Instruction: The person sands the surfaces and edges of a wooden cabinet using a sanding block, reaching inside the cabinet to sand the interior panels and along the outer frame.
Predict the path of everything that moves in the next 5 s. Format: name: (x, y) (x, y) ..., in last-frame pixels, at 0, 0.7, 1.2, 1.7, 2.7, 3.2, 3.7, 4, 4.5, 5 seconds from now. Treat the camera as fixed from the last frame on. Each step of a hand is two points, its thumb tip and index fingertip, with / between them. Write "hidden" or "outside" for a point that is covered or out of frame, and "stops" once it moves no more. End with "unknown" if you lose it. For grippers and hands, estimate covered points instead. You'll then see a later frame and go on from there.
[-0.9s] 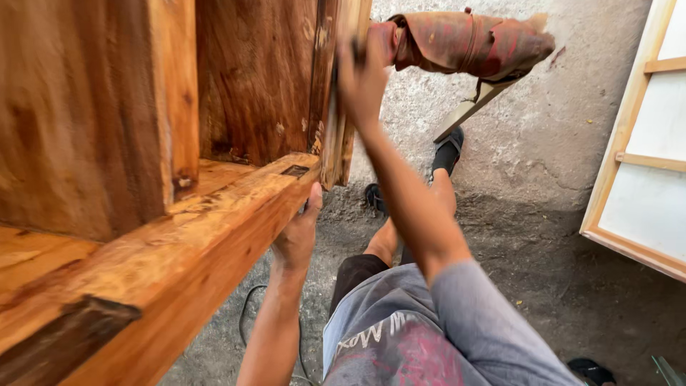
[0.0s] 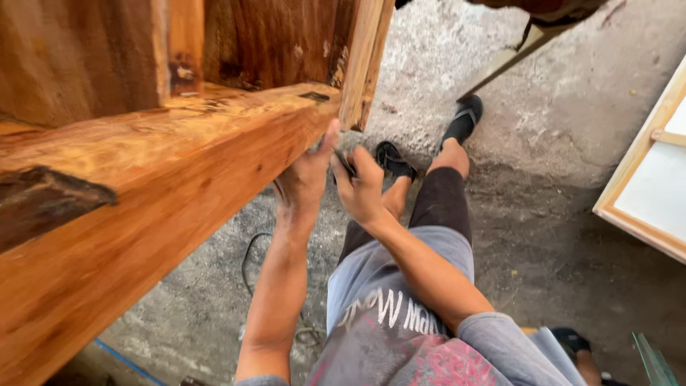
dark folded sandpaper: (344, 164) (360, 96) (352, 138) (366, 79) (361, 96) (358, 114) (371, 128) (370, 125) (390, 187) (391, 185)
small dark wad of sandpaper scraps: hidden hidden hidden hidden hidden (305, 153) (301, 144) (296, 150) (363, 189) (366, 175)
left hand: (336, 127)/(315, 118) (336, 130)/(320, 119) (339, 129)/(326, 119) (338, 134)/(320, 123) (339, 131)/(321, 123) (340, 135)/(321, 124) (340, 125)/(297, 115) (333, 141)/(285, 123) (383, 198)/(388, 167) (385, 181)/(383, 169)
right hand: (347, 146)/(355, 155) (351, 86)/(360, 94) (351, 110)/(359, 122) (357, 81)/(360, 88) (360, 83)/(369, 101) (353, 111)/(364, 128) (360, 134)/(372, 143) (364, 132)/(371, 138) (386, 190)/(399, 181) (391, 194)/(389, 171)

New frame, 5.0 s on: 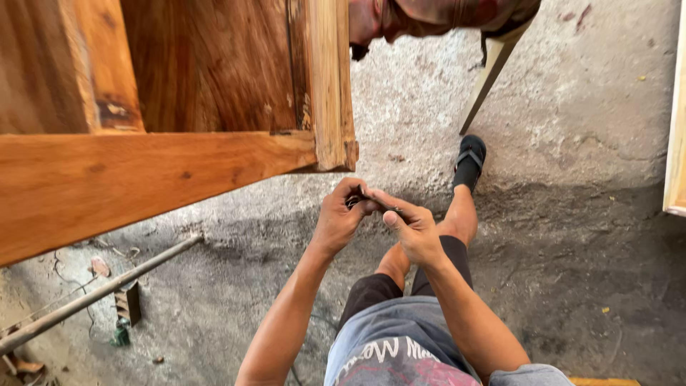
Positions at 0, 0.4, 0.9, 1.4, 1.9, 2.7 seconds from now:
dark folded sandpaper: (381, 204) (369, 117) (341, 134) (393, 163) (396, 207) (348, 162)
small dark wad of sandpaper scraps: (353, 200) (266, 201) (299, 206) (330, 211) (357, 215) (295, 188)
left hand: (373, 201)/(368, 190) (297, 185)/(246, 179) (323, 153)/(278, 151) (321, 160)/(260, 171) (382, 208)/(377, 199) (323, 172)/(265, 167)
right hand: (383, 213)/(375, 190) (380, 138)/(375, 115) (341, 147)/(340, 126) (406, 158)/(402, 163) (400, 207)/(399, 203) (346, 177)/(348, 142)

